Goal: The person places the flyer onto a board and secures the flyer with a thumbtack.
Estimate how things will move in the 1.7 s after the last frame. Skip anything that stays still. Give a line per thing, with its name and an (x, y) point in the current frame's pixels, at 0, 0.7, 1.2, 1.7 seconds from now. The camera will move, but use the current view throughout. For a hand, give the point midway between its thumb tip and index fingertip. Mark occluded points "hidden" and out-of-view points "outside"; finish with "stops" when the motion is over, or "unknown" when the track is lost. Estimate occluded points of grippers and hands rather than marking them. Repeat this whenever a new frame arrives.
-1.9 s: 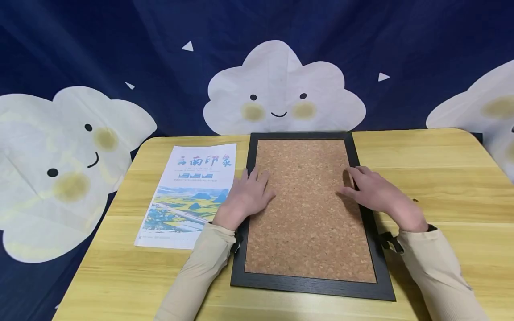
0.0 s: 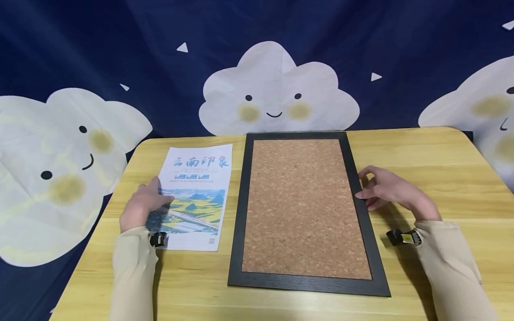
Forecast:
printed landscape travel flyer: (191, 193) (190, 192) (187, 176) (184, 136)
left hand: (161, 187) (157, 184) (147, 158) (132, 141)

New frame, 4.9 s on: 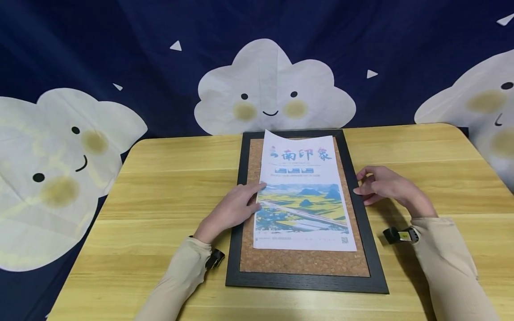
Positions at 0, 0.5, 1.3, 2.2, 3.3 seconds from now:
left hand: (262, 194) (261, 196) (258, 196) (270, 207) unknown
right hand: (355, 186) (355, 187) (355, 187) (355, 187) (365, 181)

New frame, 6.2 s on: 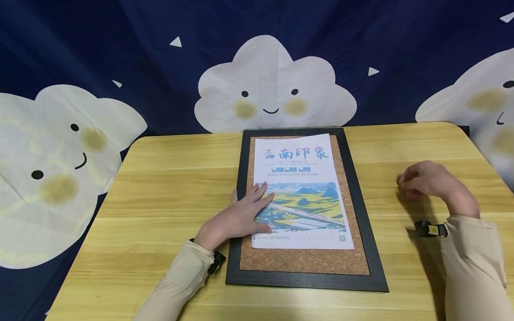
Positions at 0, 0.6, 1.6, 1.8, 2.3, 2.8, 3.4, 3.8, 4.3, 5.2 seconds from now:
small thumbtack: hidden (380, 159) (328, 144) (321, 146) (303, 150) (300, 151) (296, 148) stops

